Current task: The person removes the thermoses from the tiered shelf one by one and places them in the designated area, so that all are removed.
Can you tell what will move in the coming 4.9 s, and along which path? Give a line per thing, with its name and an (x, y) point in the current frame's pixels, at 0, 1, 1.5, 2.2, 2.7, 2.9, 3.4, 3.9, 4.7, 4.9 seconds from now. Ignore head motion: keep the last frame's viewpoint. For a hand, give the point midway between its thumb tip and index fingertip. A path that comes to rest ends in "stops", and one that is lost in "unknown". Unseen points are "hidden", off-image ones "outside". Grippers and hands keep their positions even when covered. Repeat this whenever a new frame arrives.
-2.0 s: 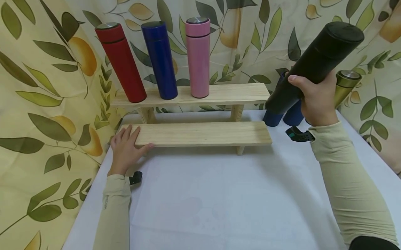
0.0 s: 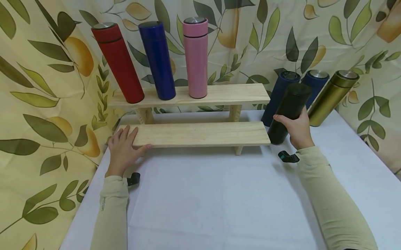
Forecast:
right hand: (289, 106) (289, 108) (299, 100) (310, 68) (297, 61) (285, 58) (256, 49) (235, 43) (207, 38) (202, 38)

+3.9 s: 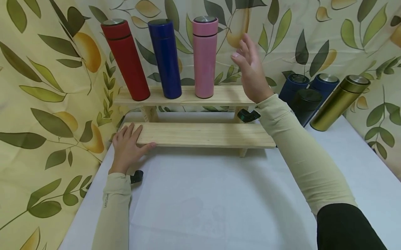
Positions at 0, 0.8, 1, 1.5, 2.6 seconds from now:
right hand: (245, 44) (216, 38) (212, 37) (205, 42) (206, 45)

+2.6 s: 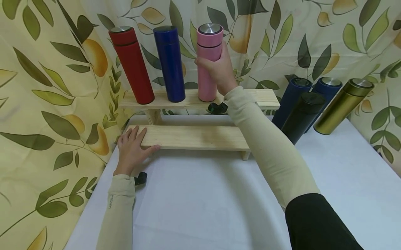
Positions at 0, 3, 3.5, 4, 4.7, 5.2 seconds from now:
pink thermos: (209, 63) hidden hidden (359, 101) (336, 122) (332, 124)

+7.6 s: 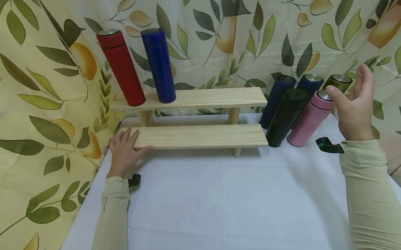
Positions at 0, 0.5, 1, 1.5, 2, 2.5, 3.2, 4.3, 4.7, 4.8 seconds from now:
right hand: (351, 77) (330, 70) (286, 74) (252, 79) (227, 81) (206, 77) (183, 68) (166, 53) (161, 53) (162, 54)

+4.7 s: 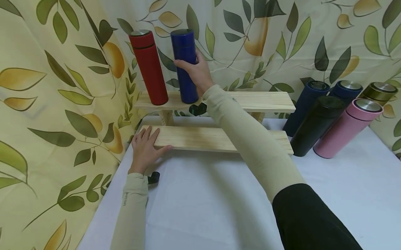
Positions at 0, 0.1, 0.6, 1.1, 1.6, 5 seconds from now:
glossy royal blue thermos: (185, 67) (187, 67) (189, 67) (190, 67) (200, 63) hidden
right hand: (188, 54) (189, 54) (189, 58) (190, 58) (200, 57) unknown

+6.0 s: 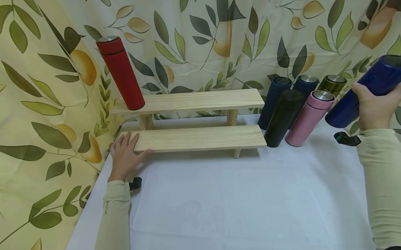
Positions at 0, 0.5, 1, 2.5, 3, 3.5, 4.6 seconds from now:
glossy royal blue thermos: hidden (345, 112) (337, 118) (332, 116) stops

